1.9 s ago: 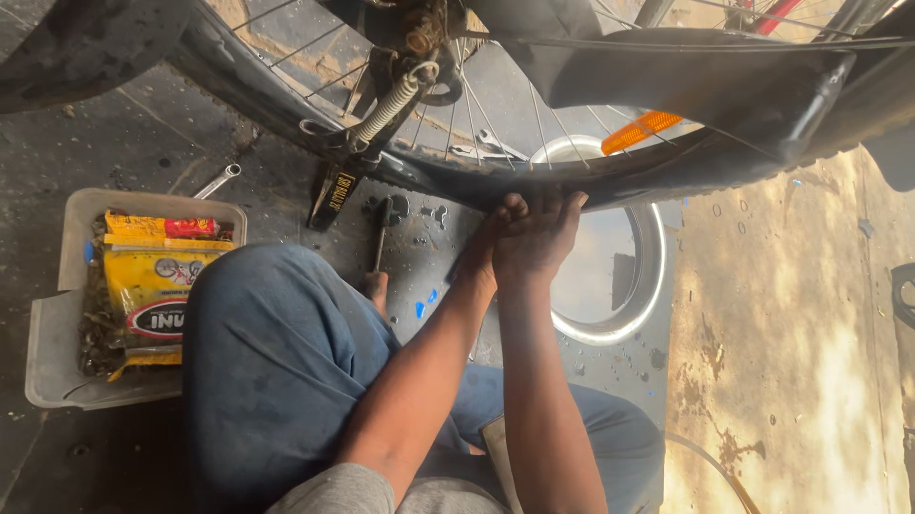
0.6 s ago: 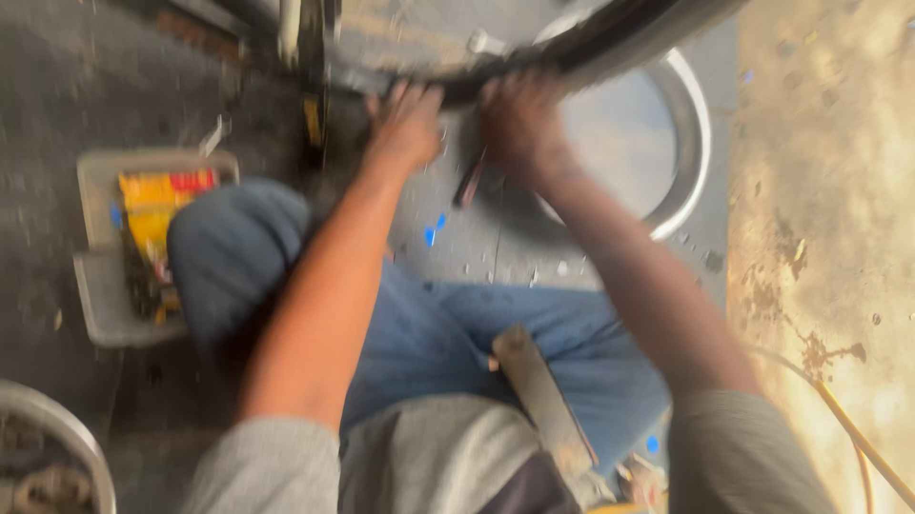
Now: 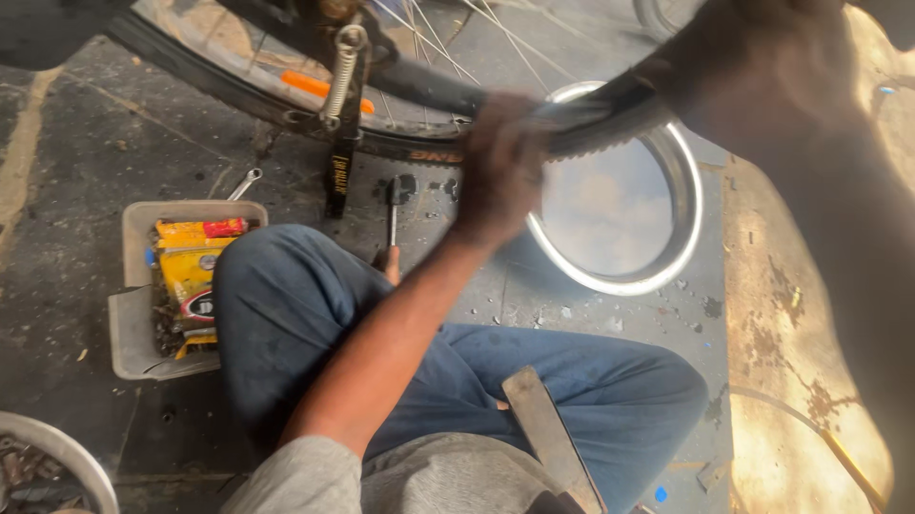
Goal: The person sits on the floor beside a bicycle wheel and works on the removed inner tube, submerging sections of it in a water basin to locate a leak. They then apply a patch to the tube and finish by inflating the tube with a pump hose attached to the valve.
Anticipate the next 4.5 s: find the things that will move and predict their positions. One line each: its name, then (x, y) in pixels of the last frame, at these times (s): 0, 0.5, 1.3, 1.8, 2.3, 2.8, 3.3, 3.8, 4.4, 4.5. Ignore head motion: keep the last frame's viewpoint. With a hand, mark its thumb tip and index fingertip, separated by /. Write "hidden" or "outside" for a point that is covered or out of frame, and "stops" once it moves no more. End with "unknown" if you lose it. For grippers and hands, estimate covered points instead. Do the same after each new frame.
bicycle rear wheel with black tire and orange reflectors: (415, 36) (452, 11) outside outside (457, 50) outside outside outside outside outside
black rubber inner tube: (436, 89) (396, 112) (430, 86) (323, 5) (392, 126) (300, 14) (340, 47) (327, 32) outside outside
left hand: (544, 165)/(540, 130) (466, 176)/(451, 147) (369, 119)/(362, 107) (507, 166)/(496, 113) (467, 189)/(455, 163) (437, 102)/(410, 58) outside outside outside (246, 11)/outside
right hand: (644, 79)/(667, 75) (547, 163)/(537, 143) (610, 96)/(614, 83) (585, 119)/(593, 108) (539, 150)/(539, 132) (537, 155)/(531, 135) (541, 141)/(539, 125) (541, 143)/(542, 149) (536, 150)/(535, 150) (535, 149)/(532, 146)

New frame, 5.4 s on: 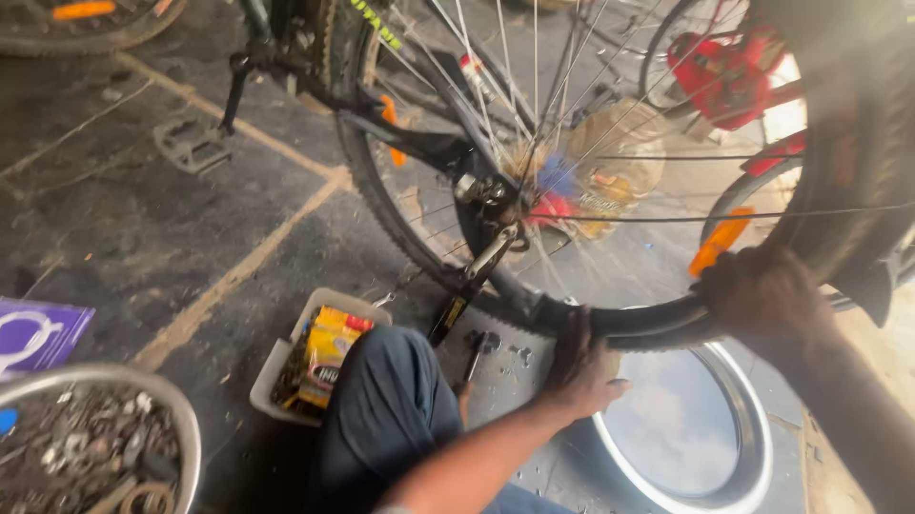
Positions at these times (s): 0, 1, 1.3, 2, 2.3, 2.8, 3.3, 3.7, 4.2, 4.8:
bicycle rear wheel with black tire and orange reflectors: (579, 164) (559, 241) (565, 253) (566, 205) (569, 183) (562, 193) (559, 265) (567, 240) (565, 249) (568, 227)
black rubber inner tube: (472, 228) (484, 283) (527, 273) (480, 236) (487, 229) (468, 254) (495, 305) (498, 308) (504, 317) (559, 321)
left hand: (627, 380)/(601, 316) (566, 374)/(570, 340) (584, 340)/(588, 308) (540, 345)/(542, 311) (564, 348)/(570, 314) (584, 353)/(587, 321) (569, 373)/(563, 347) (573, 361)/(570, 328) (583, 369)/(581, 346) (544, 319)/(542, 310)
right hand: (707, 297)/(714, 287) (594, 364)/(587, 344) (683, 333)/(689, 333) (589, 335)/(594, 339) (655, 331)/(655, 324) (665, 326)/(669, 331) (650, 347)/(660, 338) (603, 360)/(604, 338) (663, 341)/(684, 340) (648, 342)/(655, 338)

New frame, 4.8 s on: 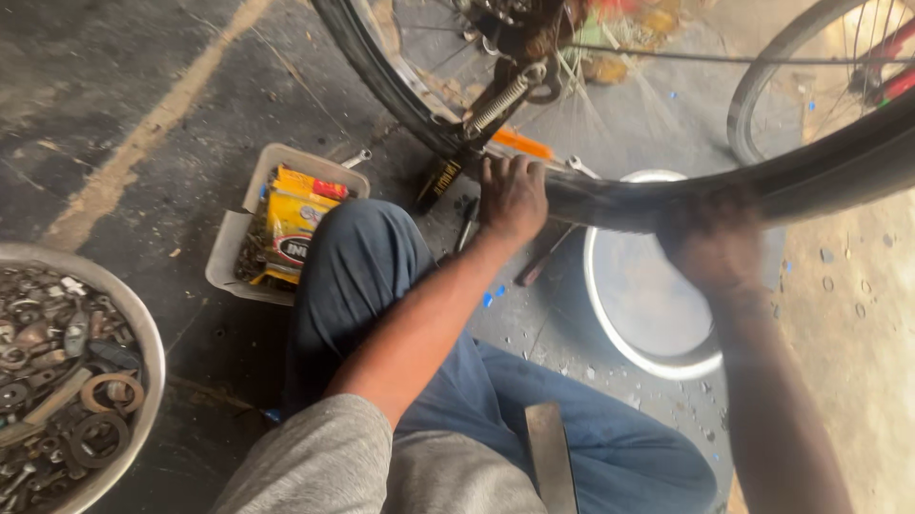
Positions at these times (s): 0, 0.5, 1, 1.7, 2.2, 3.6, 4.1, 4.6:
bicycle rear wheel with black tire and orange reflectors: (593, 64) (571, 95) (571, 96) (544, 81) (547, 83) (541, 38) (549, 17) outside
left hand: (548, 183)/(546, 171) (564, 210)/(576, 196) (571, 201)/(569, 173) (577, 194)/(577, 157) (806, 183)/(792, 159) (585, 219)/(587, 175) (625, 207)/(619, 188) (614, 219)/(627, 168)
right hand: (663, 213)/(671, 209) (614, 219)/(628, 208) (658, 235)/(692, 231) (693, 207)/(724, 182) (736, 194)/(749, 183) (786, 188)/(769, 171) (821, 169)/(805, 161) (772, 177)/(752, 168)

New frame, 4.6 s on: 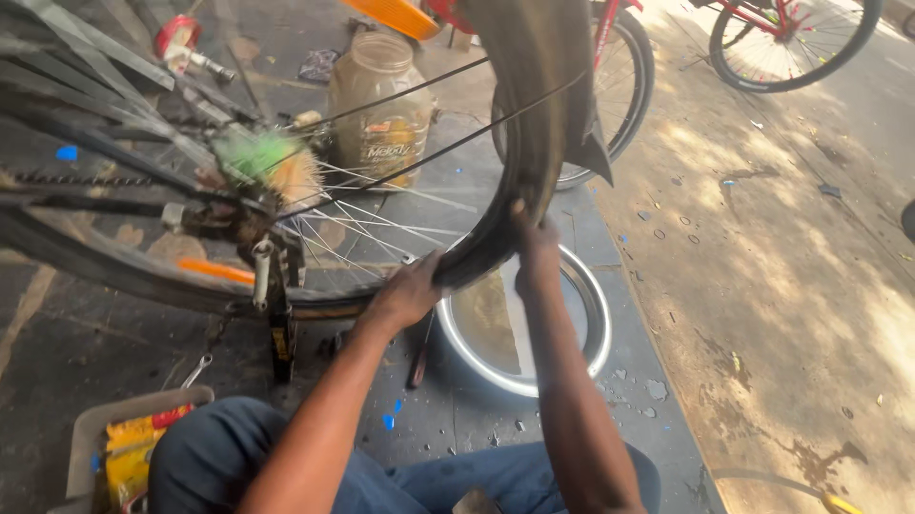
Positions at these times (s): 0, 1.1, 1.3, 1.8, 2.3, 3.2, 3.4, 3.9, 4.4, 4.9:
bicycle rear wheel with black tire and orange reflectors: (286, 164) (280, 175) (272, 162) (261, 136) (264, 129) (283, 185) (281, 201) (348, 254) (350, 277) (353, 299)
screwdriver with dark red handle: (422, 354) (422, 354) (422, 354) (422, 354) (422, 354) (422, 354) (422, 354) (423, 352) (423, 350) (524, 341)
left hand: (449, 290)/(436, 246) (410, 296)/(392, 281) (440, 278)/(416, 265) (531, 131)/(517, 89) (475, 239)/(460, 200) (446, 287)/(427, 261) (458, 272)/(441, 256) (511, 226)/(485, 219) unknown
right hand: (517, 208)/(511, 205) (448, 276)/(446, 247) (469, 257)/(464, 229) (481, 219)/(519, 198) (506, 187)/(522, 161) (486, 247)/(490, 235) (497, 237)/(498, 222) unknown

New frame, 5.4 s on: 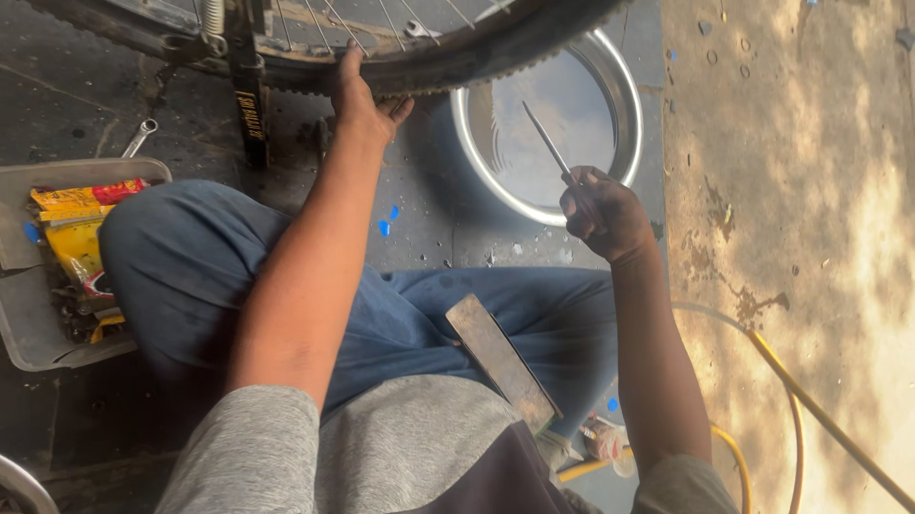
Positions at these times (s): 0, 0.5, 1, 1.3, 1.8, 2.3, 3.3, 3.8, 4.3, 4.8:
bicycle rear wheel with black tire and orange reflectors: (343, 26) (396, 13) (422, 24) outside outside outside outside outside outside outside
screwdriver with dark red handle: (560, 164) (459, 38) (380, 88) (454, 124) (578, 42) (501, 120) (380, 20) (431, 121) (582, 62) (480, 118)
left hand: (350, 23)/(376, 46) (275, 9)/(276, 30) (286, 24)/(284, 26) (313, 17)/(327, 18) (362, 13)/(382, 33) (349, 21)/(361, 25) (312, 8)/(314, 16) (357, 15)/(381, 21) (387, 25)/(421, 44) (354, 38)/(349, 57)
right hand: (590, 173)/(570, 177) (476, 58)/(457, 44) (409, 129)/(415, 92) (489, 168)/(474, 121) (609, 59)/(591, 25) (491, 147)/(499, 145) (429, 44)/(432, 47) (442, 157)/(448, 115) (563, 64)/(570, 59) (513, 147)/(519, 128)

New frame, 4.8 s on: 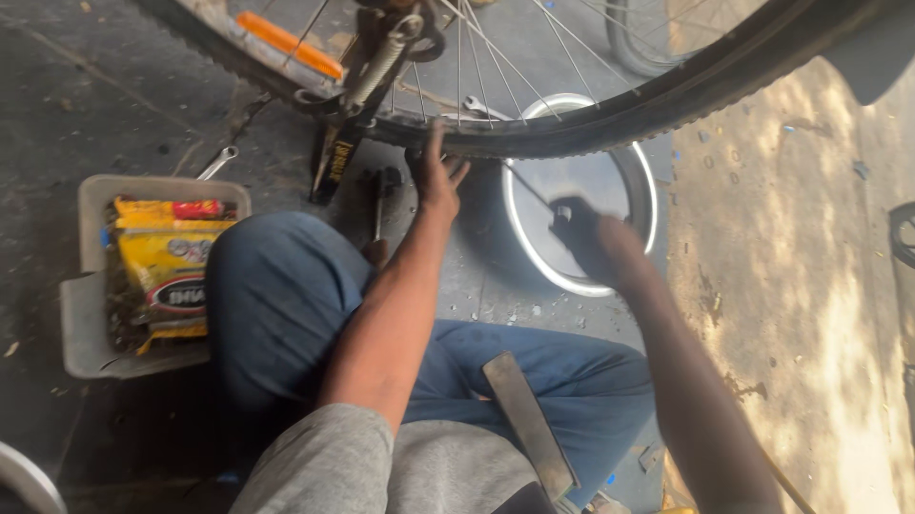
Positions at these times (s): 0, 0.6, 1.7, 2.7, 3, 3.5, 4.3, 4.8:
bicycle rear wheel with black tire and orange reflectors: (457, 43) (486, 83) (424, 20) (462, 44) (468, 46) (423, 37) outside (399, 20)
screwdriver with dark red handle: (540, 198) (493, 111) (632, 151) (459, 290) stops
left hand: (431, 110)/(414, 121) (426, 112)/(404, 103) (528, 147)/(520, 102) (514, 151)/(500, 124) (562, 158)/(548, 111) (571, 242)/(580, 237) (620, 51)/(619, 52) unknown
right hand: (553, 223)/(558, 206) (510, 124)/(507, 122) (634, 159)/(634, 156) (443, 134)/(460, 131) (449, 195)/(458, 184) (582, 247)/(575, 217) (567, 239)/(557, 228) (637, 264)/(631, 255)

